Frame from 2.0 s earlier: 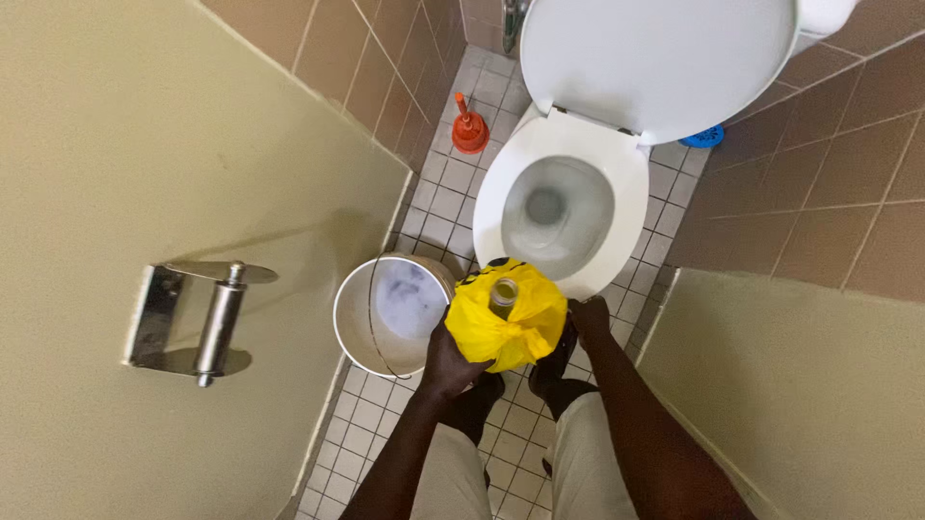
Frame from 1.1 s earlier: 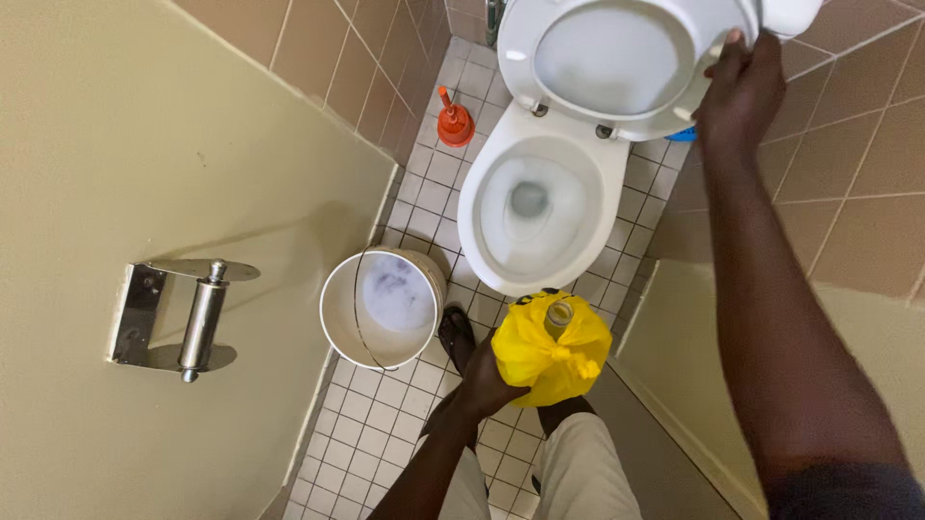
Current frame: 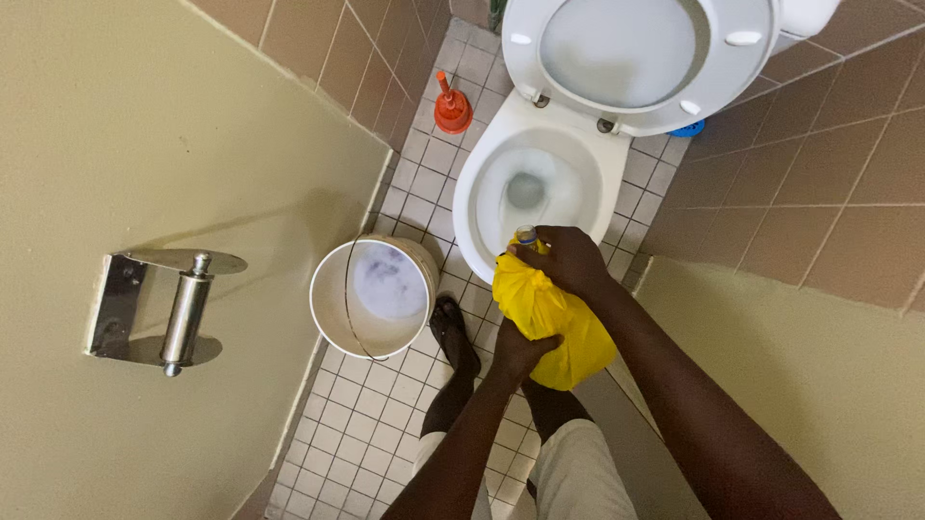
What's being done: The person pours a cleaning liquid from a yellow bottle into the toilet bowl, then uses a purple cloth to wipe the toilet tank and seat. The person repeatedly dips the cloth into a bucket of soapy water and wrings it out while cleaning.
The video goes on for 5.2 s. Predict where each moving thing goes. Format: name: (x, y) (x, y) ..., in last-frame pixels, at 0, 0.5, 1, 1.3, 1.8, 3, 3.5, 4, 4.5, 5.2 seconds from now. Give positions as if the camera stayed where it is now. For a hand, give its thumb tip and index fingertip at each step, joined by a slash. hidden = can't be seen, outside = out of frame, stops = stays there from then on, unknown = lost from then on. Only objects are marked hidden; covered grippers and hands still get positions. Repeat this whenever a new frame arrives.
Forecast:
bottle wrapped in yellow plastic bag: (554, 318) (547, 319) (557, 303) (563, 307) (558, 303) (567, 296) (588, 277) (600, 264) (600, 255) (601, 250)
left hand: (562, 341)/(537, 304) (557, 334)/(547, 302) (572, 317)/(558, 285) (578, 320)/(564, 288) (572, 319)/(563, 288) (582, 311)/(572, 285) (599, 293)/(590, 261) (607, 284)/(594, 253) (608, 275)/(596, 253) (607, 272)/(594, 243)
right hand: (509, 249)/(524, 243) (500, 245)/(522, 244) (503, 230)/(524, 226) (507, 233)/(531, 230) (501, 235)/(526, 232) (499, 231)/(525, 225) (502, 226)/(526, 216) stops

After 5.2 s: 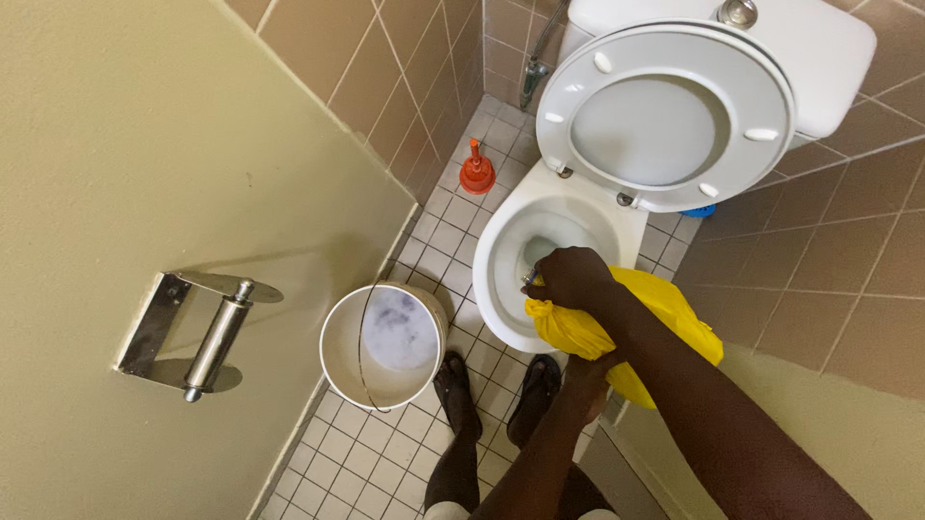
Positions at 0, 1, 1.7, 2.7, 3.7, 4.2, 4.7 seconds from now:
bottle wrapped in yellow plastic bag: (622, 329) (617, 323) (617, 318) (633, 387) (680, 386) (645, 371) (594, 360)
left hand: (628, 353)/(613, 321) (626, 342)/(613, 311) (626, 337)/(615, 304) (641, 407)/(631, 380) (703, 418)/(675, 364) (657, 405)/(621, 339) (599, 395)/(581, 331)
right hand: (525, 296)/(550, 285) (524, 279)/(552, 269) (527, 270)/(552, 262) (542, 339)/(566, 331) (661, 334)/(678, 325) (718, 282)/(688, 312) (656, 309)/(658, 274)

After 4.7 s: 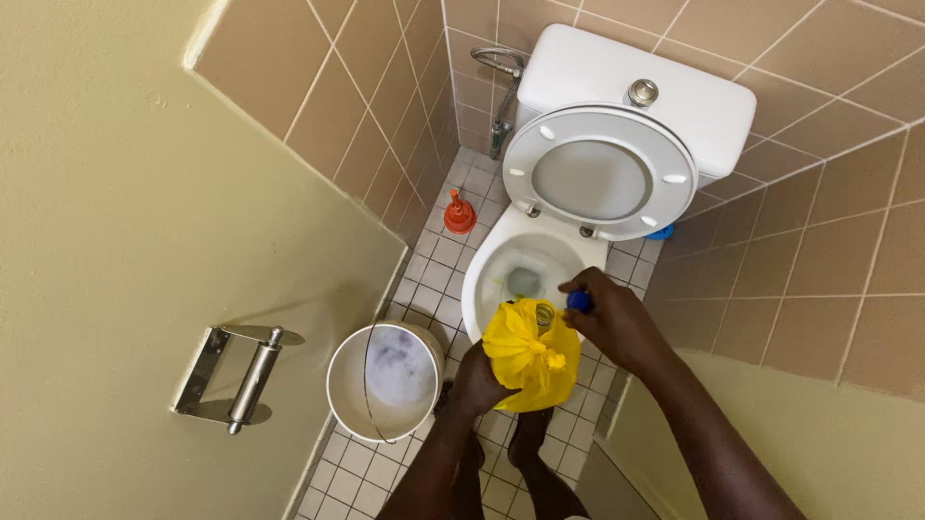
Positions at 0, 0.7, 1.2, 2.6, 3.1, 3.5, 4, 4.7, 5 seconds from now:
bottle wrapped in yellow plastic bag: (532, 355) (516, 350) (522, 330) (548, 254) (486, 294) (452, 374) (426, 417) (437, 429) (386, 432)
blue bottle cap: (578, 302) (553, 310) (549, 301) (513, 278) (446, 310) (446, 381) (462, 433) (416, 444) (400, 448)
white toilet lid: (593, 178) (593, 178) (593, 178) (593, 178) (594, 164) (539, 278) (535, 271) (540, 279) (540, 279)
white bucket with wire handle: (383, 381) (383, 381) (383, 381) (383, 381) (383, 381) (383, 381) (383, 381) (383, 381) (373, 364)
left hand: (535, 381)/(523, 335) (523, 376)/(515, 333) (525, 361)/(518, 321) (531, 314)/(513, 275) (476, 348)/(460, 326) (470, 400)/(451, 368) (453, 441)/(444, 412) (447, 437)/(441, 412) (390, 441)/(384, 426)
right hand: (566, 316)/(569, 292) (547, 326)/(547, 309) (535, 311)/(564, 306) (566, 214)/(585, 208) (620, 143)/(650, 106) (519, 356)/(506, 317) (492, 361)/(477, 325) (396, 410)/(393, 388) (372, 411)/(371, 399)

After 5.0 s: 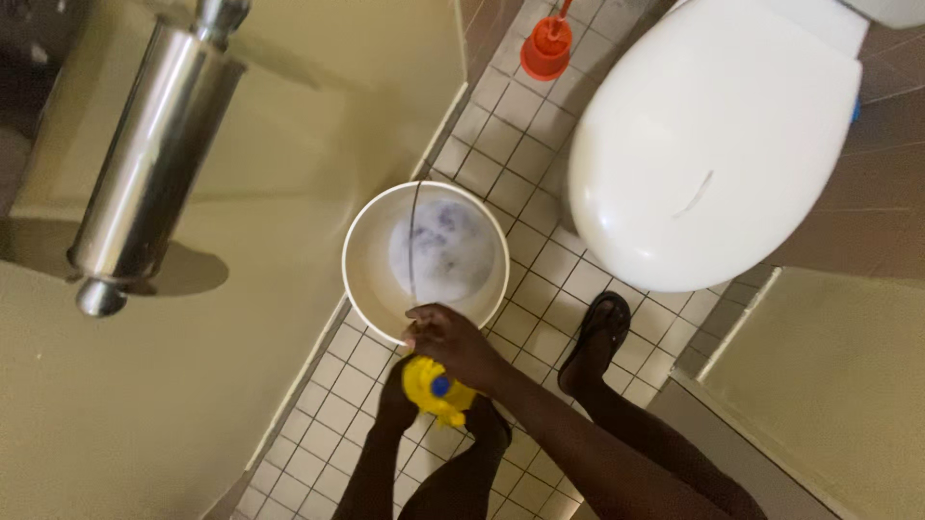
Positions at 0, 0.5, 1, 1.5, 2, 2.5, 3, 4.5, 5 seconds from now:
bottle wrapped in yellow plastic bag: (438, 389) (428, 345) stops
blue bottle cap: (441, 386) (409, 382) hidden hidden hidden hidden hidden hidden hidden
white bucket with wire handle: (426, 263) (463, 276) (501, 276) stops
purple cloth: hidden (449, 262) (449, 262) (449, 262) (473, 248) (487, 240) (484, 227) (461, 268) (465, 255)
left hand: (428, 376)/(420, 352) (380, 410)/(368, 398) (414, 341)/(409, 332) (490, 279)/(489, 268) (480, 254)/(469, 251) (476, 225)/(460, 233) (474, 192)/(479, 200) (451, 193)/(464, 195) (472, 206)/(476, 216)
right hand: (412, 343)/(411, 320) (479, 311)/(490, 331) (549, 283)/(553, 287) (508, 293)/(512, 277) (504, 249)/(496, 239) (498, 213)/(508, 212) (506, 186)/(501, 186) (461, 223)/(465, 222) (477, 200)/(489, 202)

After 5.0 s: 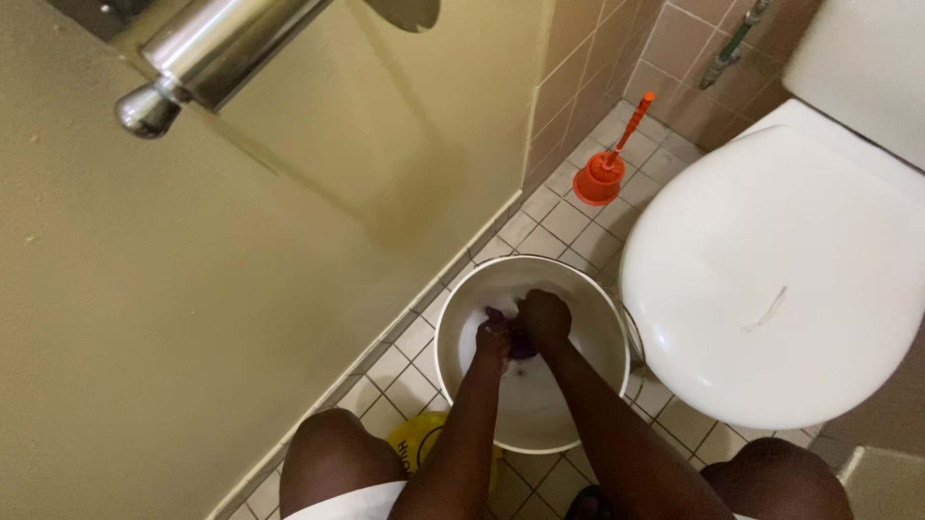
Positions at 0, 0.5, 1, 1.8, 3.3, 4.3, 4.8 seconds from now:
purple cloth: (516, 337) (516, 343) (530, 347) (561, 368) (579, 426) hidden hidden
left hand: (511, 317)/(514, 330) (497, 304)/(504, 319) (502, 309)/(527, 322) (548, 355)/(562, 357) (587, 403)/(587, 415) (550, 379)/(541, 381) (553, 384)/(547, 382)
right hand: (519, 308)/(531, 312) (523, 324)/(519, 328) (535, 310)/(529, 309) (575, 332)/(532, 306) (549, 362)/(525, 347) (541, 330)/(538, 332) (541, 337)/(550, 333)

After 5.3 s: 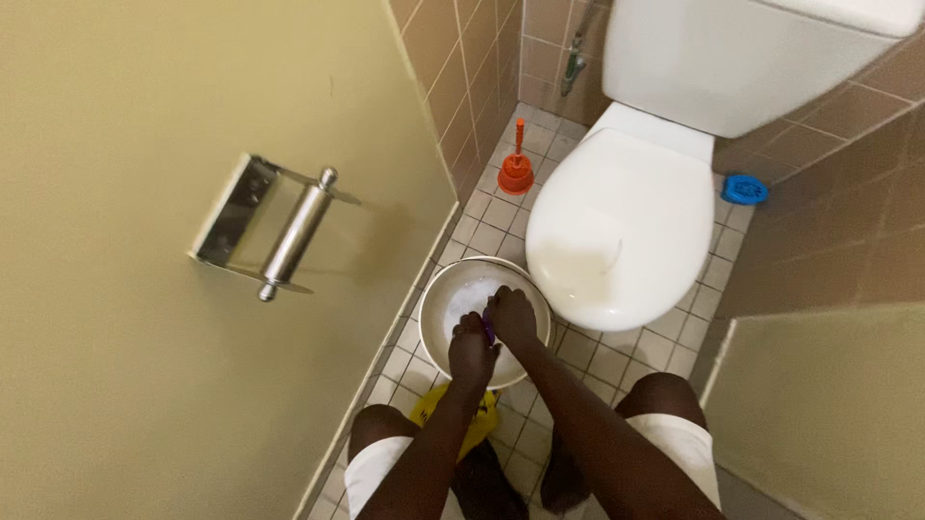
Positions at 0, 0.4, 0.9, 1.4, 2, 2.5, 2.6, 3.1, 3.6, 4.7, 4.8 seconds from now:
purple cloth: (488, 331) (487, 355) (576, 312) (857, 94) outside outside outside outside outside outside outside
left hand: (495, 342)/(482, 322) (484, 379)/(464, 357) (556, 295)/(549, 309) (711, 86)/(693, 141) (893, 18)/outside outside outside outside outside outside outside
right hand: (489, 300)/(501, 304) (507, 355)/(500, 332) (611, 316)/(614, 315) (897, 98)/(859, 104) outside outside outside outside outside outside outside

